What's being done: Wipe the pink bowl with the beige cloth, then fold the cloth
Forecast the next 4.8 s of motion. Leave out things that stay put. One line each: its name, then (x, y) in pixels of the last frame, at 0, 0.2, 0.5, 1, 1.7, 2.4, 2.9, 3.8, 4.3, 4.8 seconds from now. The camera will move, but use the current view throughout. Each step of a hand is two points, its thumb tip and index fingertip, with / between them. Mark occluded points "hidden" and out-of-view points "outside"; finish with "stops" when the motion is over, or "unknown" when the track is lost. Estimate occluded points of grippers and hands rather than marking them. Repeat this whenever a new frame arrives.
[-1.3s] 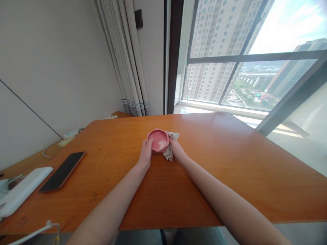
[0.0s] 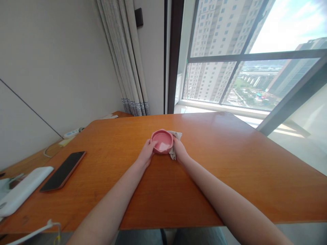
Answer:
pink bowl: (162, 142) (165, 147) (154, 140) (157, 140) (192, 137) (224, 133) stops
beige cloth: (174, 144) (176, 137) (166, 149) (166, 154) (167, 148) (168, 148) (167, 148) (152, 141) (155, 139) (151, 139)
left hand: (158, 140)/(158, 138) (160, 141)/(161, 140) (145, 137)/(148, 135) (148, 136)/(150, 135) (167, 153)/(168, 148) (168, 158)/(170, 152) (166, 155)/(171, 149) (144, 138)/(139, 134) (149, 139)/(151, 134) (135, 136)/(134, 137)
right hand: (172, 135)/(167, 133) (172, 135)/(168, 135) (165, 137)/(161, 136) (167, 138)/(168, 127) unknown

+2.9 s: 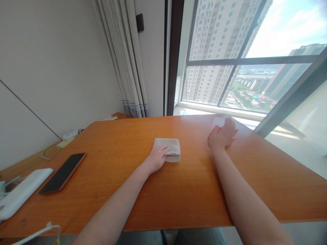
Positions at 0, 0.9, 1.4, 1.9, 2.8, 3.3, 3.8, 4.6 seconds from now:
beige cloth: (168, 149) (153, 142) (156, 141) (152, 140) (155, 141) (153, 143) (160, 144) (161, 147)
left hand: (167, 156)/(172, 150) (144, 139)/(140, 135) (150, 140)/(152, 135) (136, 138)/(134, 138) (139, 137)/(137, 137) unknown
right hand: (217, 128)/(222, 121) (170, 146)/(169, 147) (164, 158)/(162, 142) (175, 137)/(176, 139) (180, 135)/(177, 134) (173, 144)/(168, 143) (181, 134)/(179, 131) (165, 155)/(163, 149)

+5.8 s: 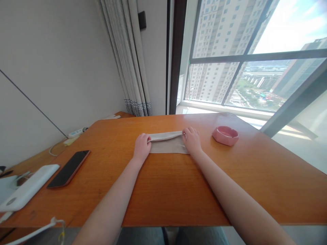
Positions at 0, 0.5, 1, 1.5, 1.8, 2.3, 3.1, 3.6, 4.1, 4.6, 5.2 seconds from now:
left hand: (148, 143)/(150, 142) (147, 144)/(150, 143) (146, 151)/(150, 151) (149, 149)/(152, 150) (147, 145)/(151, 146) (148, 152)/(152, 152) (162, 148)/(161, 142) (143, 142)/(141, 138) (143, 139)/(143, 135) (145, 139)/(147, 137) (146, 142)/(147, 136)
right hand: (185, 136)/(182, 135) (184, 138)/(182, 137) (186, 154)/(183, 153) (186, 147)/(183, 147) (187, 145)/(183, 145) (186, 154)/(183, 151) (170, 147)/(172, 141) (187, 140)/(188, 141) (187, 138)/(187, 138) (188, 140)/(188, 139) (189, 138)/(187, 136)

